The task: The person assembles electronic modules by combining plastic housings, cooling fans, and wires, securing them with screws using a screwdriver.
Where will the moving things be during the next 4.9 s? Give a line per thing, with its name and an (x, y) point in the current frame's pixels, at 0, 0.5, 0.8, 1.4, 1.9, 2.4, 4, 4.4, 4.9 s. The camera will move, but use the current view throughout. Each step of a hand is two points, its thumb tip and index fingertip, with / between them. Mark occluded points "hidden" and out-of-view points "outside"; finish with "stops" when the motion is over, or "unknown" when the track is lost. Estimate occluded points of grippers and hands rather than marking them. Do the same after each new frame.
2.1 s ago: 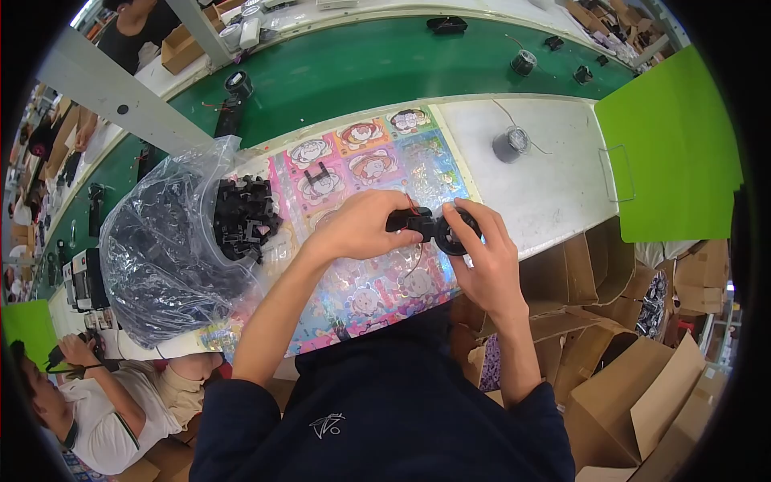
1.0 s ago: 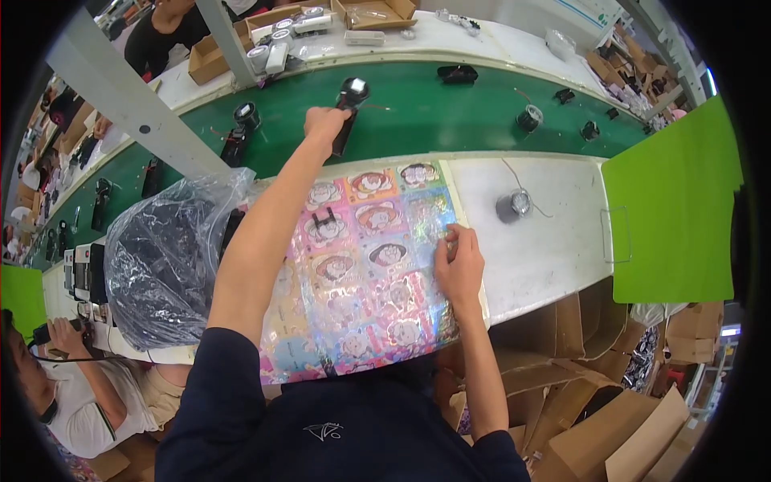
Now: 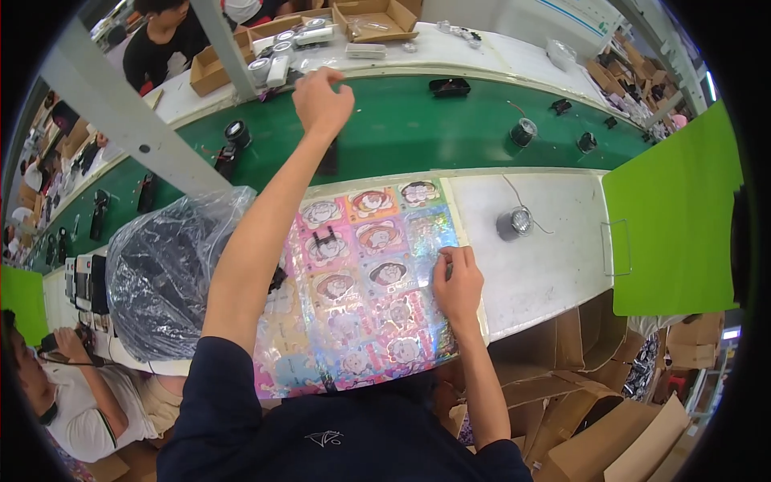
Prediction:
black plastic handle housing: (449, 87) (449, 87) (445, 82) (428, 233) (392, 278) (392, 278) (392, 278) (386, 275) (372, 263)
round fan head with wires: (514, 224) (514, 224) (514, 224) (514, 224) (502, 214) (317, 312) (352, 343) (420, 324) (438, 308)
small black plastic bracket: (324, 237) (324, 237) (324, 237) (324, 237) (324, 237) (328, 235) (374, 317) (442, 297) (426, 288)
left hand: (343, 88)/(339, 80) (425, 106)/(424, 80) (422, 99)/(414, 79) (394, 212)/(422, 220) (446, 220)/(443, 196) (332, 323)/(331, 291) (360, 319)/(362, 313) (421, 273)/(403, 245) (370, 271)/(370, 222)
right hand: (442, 258)/(444, 251) (433, 264)/(437, 260) (430, 265)/(434, 261) (468, 257)/(477, 251) (480, 223)/(516, 206) (340, 233)/(334, 221) (368, 327)/(373, 306) (448, 296)/(447, 285) (428, 314)/(432, 290)

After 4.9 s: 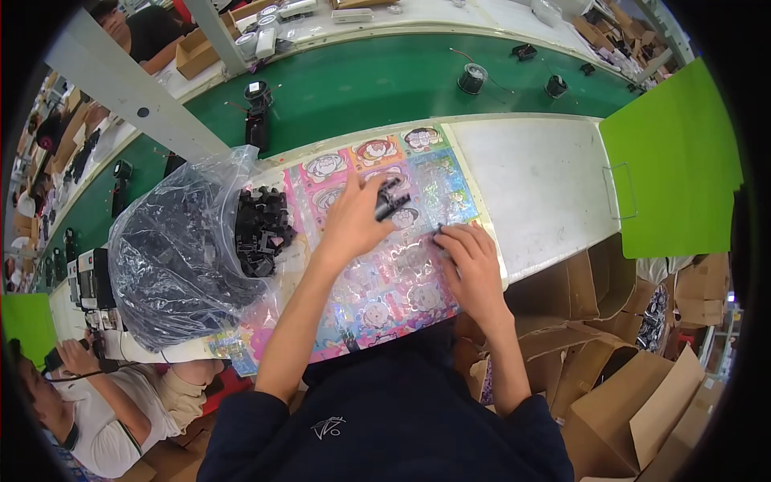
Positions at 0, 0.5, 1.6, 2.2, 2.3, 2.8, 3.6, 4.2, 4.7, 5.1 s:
black plastic handle housing: (387, 201) (397, 250) (404, 214) (331, 102) (333, 101) (297, 111) stops
round fan head with wires: (455, 251) (457, 249) (450, 202) (338, 68) (340, 67) (307, 73) stops
small black plastic bracket: (441, 231) (431, 245) hidden hidden hidden hidden hidden hidden hidden hidden
round fan head with wires: (472, 77) (472, 77) (472, 77) (472, 77) (472, 77) (472, 77) (365, 152) (339, 208) (326, 204) (334, 210)
small black plastic bracket: hidden hidden hidden hidden hidden hidden hidden (276, 207) (414, 189) (402, 196)
left hand: (381, 221)/(376, 172) (379, 272)/(400, 229) (411, 217)/(414, 199) (330, 85)/(320, 93) (331, 87)/(317, 96) (379, 59)/(368, 37) (411, 147)/(402, 139) (385, 192)/(383, 184) stops
right hand: (445, 259)/(447, 233) (442, 263)/(453, 218) (441, 225)/(463, 175) (453, 205)/(460, 195) (457, 206)/(462, 198) (457, 208)/(460, 202) (476, 203)/(477, 200) (283, 214)/(279, 203) (413, 182)/(407, 172) (401, 193)/(404, 179)

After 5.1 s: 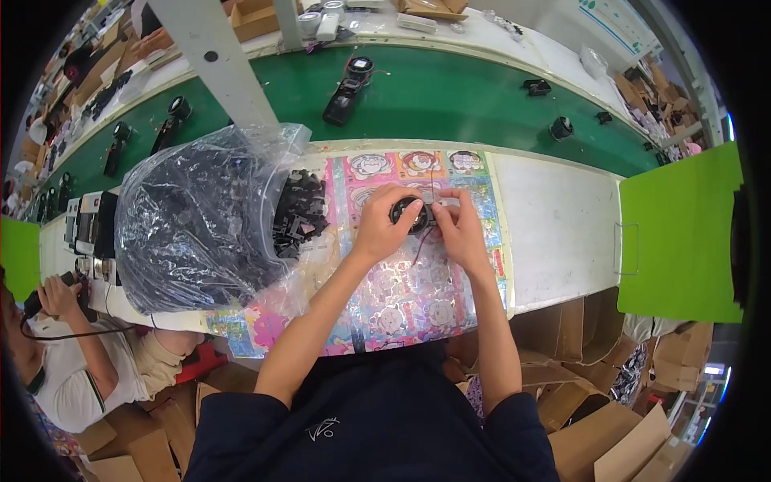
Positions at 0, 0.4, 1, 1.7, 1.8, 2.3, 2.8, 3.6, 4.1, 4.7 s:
round fan head with wires: (410, 214) (433, 218) (439, 185) (435, 181) (427, 177) (442, 166) (506, 236) (494, 226) (492, 191) (439, 95)
black plastic handle housing: (536, 87) (536, 87) (536, 87) (501, 81) (484, 90) (397, 194) (428, 201) (448, 216) (448, 204) (409, 136)
small black plastic bracket: (435, 211) (457, 207) (463, 188) (460, 191) (451, 184) (464, 158) (486, 219) (467, 220) hidden hidden
left hand: (420, 204)/(417, 196) (446, 203)/(444, 200) (451, 184)/(447, 180) (447, 188)/(445, 181) (437, 181)/(436, 174) (450, 166)/(449, 156) (422, 211)/(434, 176) (450, 230)/(464, 213) (458, 207)/(467, 186) (419, 118)/(409, 102)
right hand: (435, 207)/(440, 195) (455, 213)/(461, 190) (493, 132)/(494, 122) (505, 102)/(505, 97) (491, 113)/(491, 109) (449, 243)/(463, 205) (479, 242)/(509, 216) (477, 244)/(485, 202) (491, 217)/(512, 192) (489, 213)/(499, 203)

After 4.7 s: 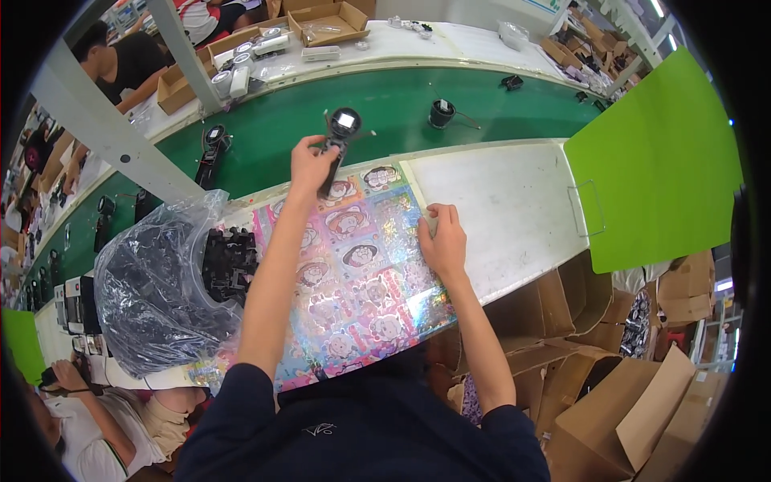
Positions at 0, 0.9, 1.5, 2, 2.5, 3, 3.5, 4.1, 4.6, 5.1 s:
round fan head with wires: (345, 122) (224, 133) stops
black plastic handle housing: (328, 169) (223, 169) stops
round fan head with wires: (441, 113) (441, 113) (423, 116) (340, 175) (360, 196) (367, 196) (366, 198) (356, 212) (354, 219) (379, 216)
small black plastic bracket: hidden hidden hidden hidden (255, 257) (406, 183) (404, 210) (394, 201) (391, 202) (415, 208)
left hand: (334, 148)/(323, 136) (368, 206)/(366, 205) (378, 203)/(376, 197) (390, 203)/(375, 172) (397, 215)/(380, 177) (390, 219)/(382, 179) (385, 219)/(379, 184) (384, 206)/(383, 197) (380, 203)/(381, 204) (407, 225)/(400, 201)
right hand: (422, 220)/(430, 208) (429, 220)/(431, 212) (426, 133)/(434, 101) (337, 189)/(343, 170) (267, 274)/(262, 259) (405, 196)/(404, 178) (396, 222)/(398, 200) (390, 212)/(394, 191) (388, 210)/(387, 197) (417, 211)/(419, 204)

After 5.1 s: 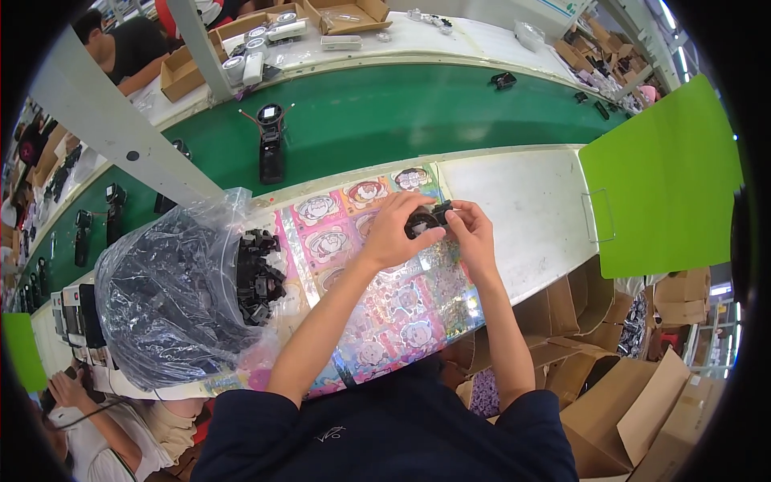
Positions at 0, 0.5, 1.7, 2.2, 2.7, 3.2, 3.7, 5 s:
round fan head with wires: (422, 224) (423, 223) (442, 230) (426, 225) (426, 230) (429, 231) (434, 239) (424, 298)
black plastic handle housing: (502, 81) (502, 81) (502, 81) (502, 81) (475, 77) (405, 142) (390, 230) (379, 305)
left hand: (438, 229)/(431, 204) (434, 216)/(421, 204) (449, 219)/(437, 213) (436, 216)/(423, 213) (434, 228)/(422, 216) (429, 223)/(423, 211) (377, 245)/(384, 199) (388, 312)/(390, 285)
right hand: (446, 214)/(446, 206) (474, 338)/(481, 346) (441, 371)/(443, 381) (476, 152)/(482, 136) (477, 93)/(488, 89) (432, 173)/(429, 163) (423, 253)/(429, 223) (423, 313)/(408, 277)

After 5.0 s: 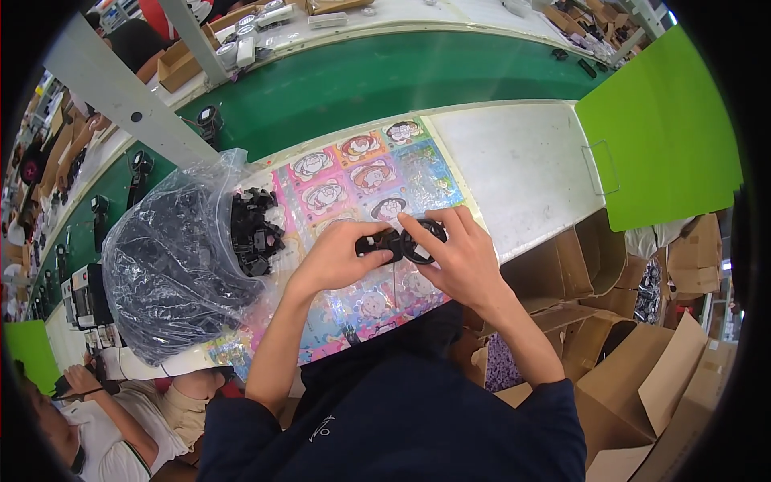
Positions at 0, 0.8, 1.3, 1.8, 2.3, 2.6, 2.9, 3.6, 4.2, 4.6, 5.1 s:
round fan head with wires: (423, 240) (373, 94) (334, 72) (310, 75) stops
black plastic handle housing: (375, 246) (351, 141) (332, 106) (303, 113) stops
left hand: (388, 260)/(389, 234) (366, 124)/(359, 121) (328, 90)/(316, 94) (303, 100)/(288, 97) (359, 173)/(357, 171) (371, 179)/(369, 176) stops
right hand: (425, 259)/(403, 217) (430, 205)/(435, 194) (429, 206)/(433, 200) (430, 204)/(433, 199) (435, 202)/(436, 198) stops

